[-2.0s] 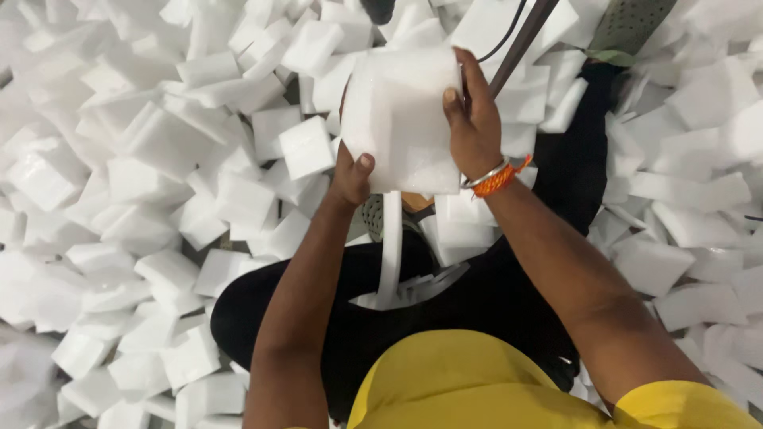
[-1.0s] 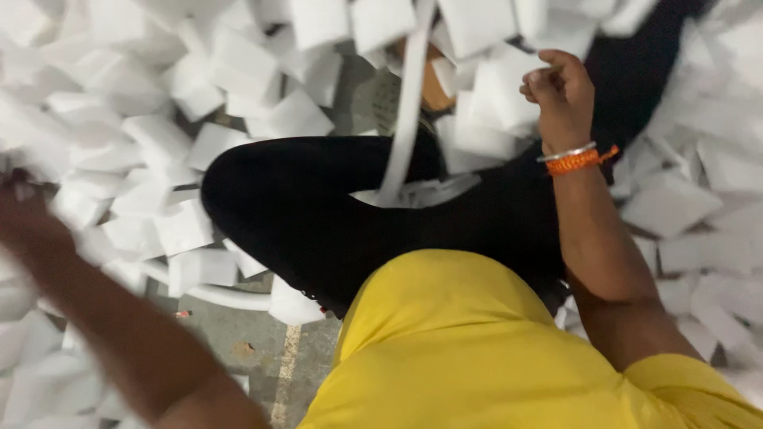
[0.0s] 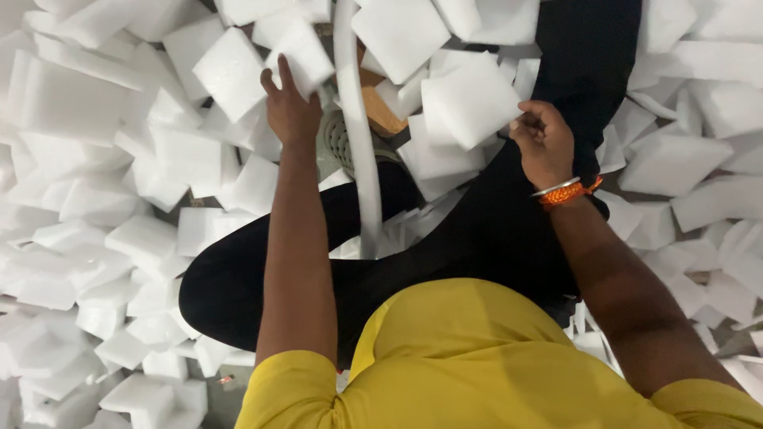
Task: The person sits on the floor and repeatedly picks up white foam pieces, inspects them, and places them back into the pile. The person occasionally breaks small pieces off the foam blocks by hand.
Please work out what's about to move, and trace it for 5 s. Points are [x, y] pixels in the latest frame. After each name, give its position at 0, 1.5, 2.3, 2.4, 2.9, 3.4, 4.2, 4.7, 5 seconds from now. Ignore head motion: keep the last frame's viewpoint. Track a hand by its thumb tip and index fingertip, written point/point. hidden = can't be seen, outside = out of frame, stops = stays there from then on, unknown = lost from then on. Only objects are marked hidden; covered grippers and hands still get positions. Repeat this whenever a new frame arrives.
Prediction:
white foam square: [300, 56] [580, 95] [483, 123] [452, 133] [406, 147] [381, 55] outside outside outside
white L-shaped foam piece: [469, 102] [486, 78] [421, 152] [391, 160] [323, 175] [294, 77] outside outside [230, 26]
left hand: [313, 96]/[277, 57] [470, 101]/[426, 52] [399, 157]/[412, 114] [398, 162]/[383, 117] [371, 184]/[330, 110] [302, 66]/[312, 38] outside outside [236, 11]/outside
right hand: [513, 125]/[520, 108] [577, 120]/[615, 84] [500, 147]/[545, 90] [474, 155]/[514, 94] [433, 159]/[453, 91] [407, 54]/outside outside outside outside

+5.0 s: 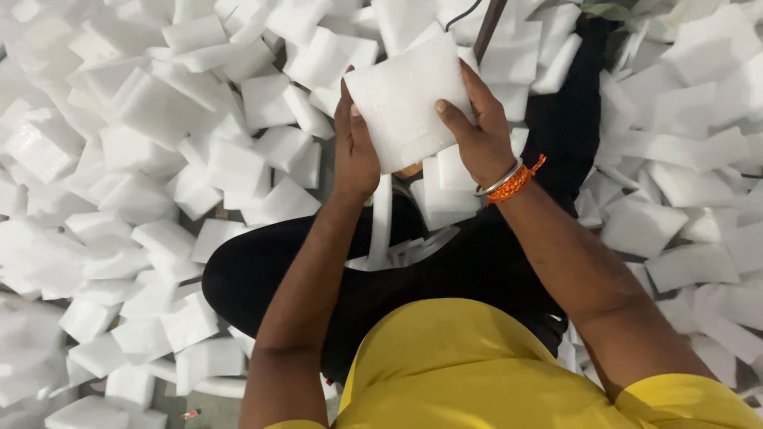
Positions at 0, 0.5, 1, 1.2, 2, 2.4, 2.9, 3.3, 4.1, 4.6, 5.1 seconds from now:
white foam square: [412, 101] [422, 135] [445, 144] [438, 131] outside outside [419, 68] [414, 93] [418, 106] outside outside
white L-shaped foam piece: [367, 117] [386, 142] [398, 144] [391, 130] outside outside [368, 47] [373, 98] [381, 112] [352, 3] outside
left hand: [357, 105]/[345, 74] [421, 182]/[359, 113] [409, 155]/[374, 111] [397, 139]/[376, 100] outside outside [372, 82]/[353, 39] [380, 114]/[350, 69] [394, 165]/[358, 72] outside outside
right hand: [437, 107]/[452, 60] [461, 97]/[466, 85] [455, 144]/[485, 89] [448, 123]/[478, 75] outside outside [438, 60]/[464, 1] [434, 81]/[445, 37] [439, 72]/[444, 40] outside outside

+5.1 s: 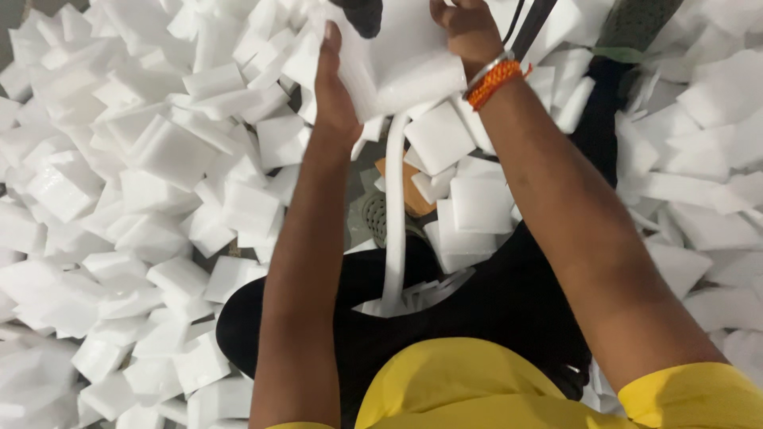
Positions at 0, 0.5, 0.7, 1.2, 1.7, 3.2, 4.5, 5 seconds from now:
white foam square: [408, 57] [390, 204] [370, 261] hidden hidden hidden hidden hidden
white L-shaped foam piece: [358, 69] [353, 206] [337, 253] hidden hidden hidden hidden hidden
white foam square: [482, 205] [482, 205] [482, 205] [482, 205] [482, 205] [544, 309] [518, 318] [557, 319]
left hand: [326, 37]/[349, 13] [365, 236]/[340, 180] [346, 288]/[313, 259] [115, 359]/[114, 352] [472, 323]/[488, 269] [463, 310]/[454, 254] [443, 326]/[434, 273] [480, 321]/[474, 268]
right hand: [436, 20]/[436, 1] [420, 163]/[421, 132] [401, 238]/[400, 206] [486, 259]/[478, 255] [523, 283]/[525, 272] [661, 228]/[685, 225] unknown

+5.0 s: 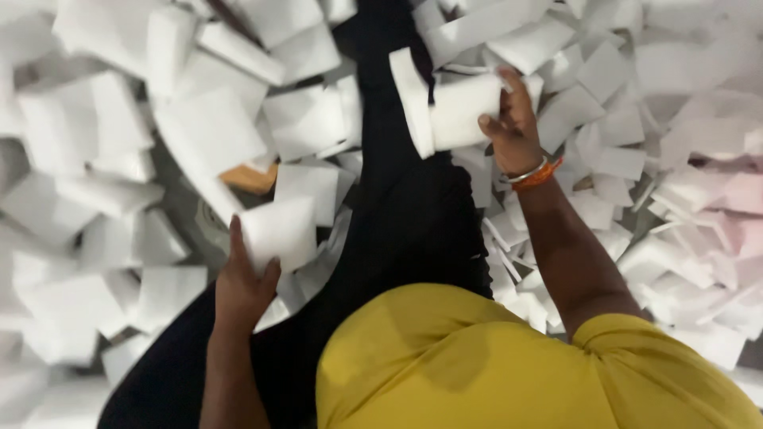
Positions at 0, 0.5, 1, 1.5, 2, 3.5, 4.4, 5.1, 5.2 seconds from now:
white foam square: [279, 234] [265, 259] [251, 235] [220, 243] [224, 266] outside [56, 170] [119, 220] [120, 220]
white L-shaped foam piece: [447, 107] [403, 123] [338, 143] [239, 239] [246, 259] outside [28, 149] [102, 213] [113, 220]
left hand: [274, 260]/[228, 217] [261, 294]/[208, 256] [242, 276]/[191, 252] [235, 277]/[169, 266] [210, 311]/[212, 241] outside outside [39, 274]/[29, 225] [29, 276]/[68, 216]
right hand: [480, 115]/[499, 69] [411, 149]/[424, 83] [381, 104]/[354, 100] [278, 262]/[264, 185] [271, 284]/[250, 219] outside [11, 146]/outside [110, 216]/[74, 151] [138, 234]/[94, 186]

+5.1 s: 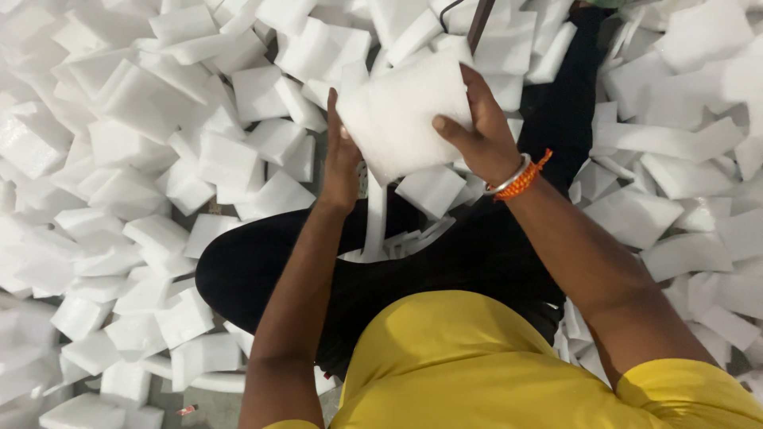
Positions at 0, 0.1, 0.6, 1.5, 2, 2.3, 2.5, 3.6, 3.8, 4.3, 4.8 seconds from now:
white foam square: [364, 133] [362, 134] [347, 154] [375, 158] [371, 171] [348, 171] [349, 174] [376, 176] [375, 166] [359, 83] outside
white L-shaped foam piece: [411, 119] [407, 129] [402, 137] [422, 136] [399, 164] [384, 157] [385, 160] [419, 166] [418, 155] [403, 65] outside
left hand: [342, 128]/[337, 94] [327, 125]/[350, 107] [301, 181]/[346, 123] [414, 213]/[338, 128] [389, 232]/[345, 168] [327, 200]/[358, 175] [327, 202]/[355, 176] [377, 202]/[341, 136] [386, 183]/[359, 130] [342, 80]/[360, 64] outside
right hand: [433, 124]/[445, 70] [432, 149]/[438, 99] [448, 171]/[443, 163] [513, 124]/[473, 114] [483, 197]/[446, 156] [486, 165]/[488, 139] [458, 179]/[463, 146] [447, 172]/[458, 130] [446, 161]/[460, 118] [435, 68]/[440, 31] outside

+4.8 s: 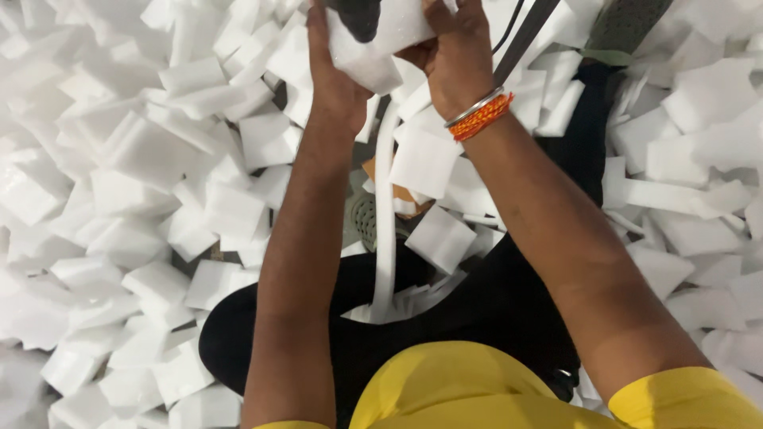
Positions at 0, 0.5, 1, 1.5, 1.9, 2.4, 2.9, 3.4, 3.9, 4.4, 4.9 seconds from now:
white foam square: [358, 57] [365, 90] [379, 175] [373, 226] [378, 211] [366, 129] [363, 49] [360, 135] [389, 225] [380, 231] [378, 277]
white L-shaped foam piece: [396, 26] [407, 80] [414, 165] [410, 225] [420, 217] [413, 127] [414, 37] [404, 126] [421, 222] [406, 236] [399, 272]
left hand: [310, 17]/outside [347, 89]/[350, 56] [362, 188]/[352, 156] [312, 203]/[362, 186] [340, 213]/[381, 199] [377, 158]/[365, 116] [348, 36]/[342, 5] [370, 172]/[368, 150] [382, 227]/[366, 209] [372, 241]/[357, 229] [363, 277]/[350, 253]
right hand: outside [426, 85]/[445, 44] [430, 183]/[445, 140] [463, 226]/[440, 237] [443, 212]/[440, 196] [454, 129]/[459, 86] [444, 20]/outside [431, 108]/[434, 79] [445, 204]/[445, 162] [463, 208]/[460, 195] [430, 219]/[430, 209]

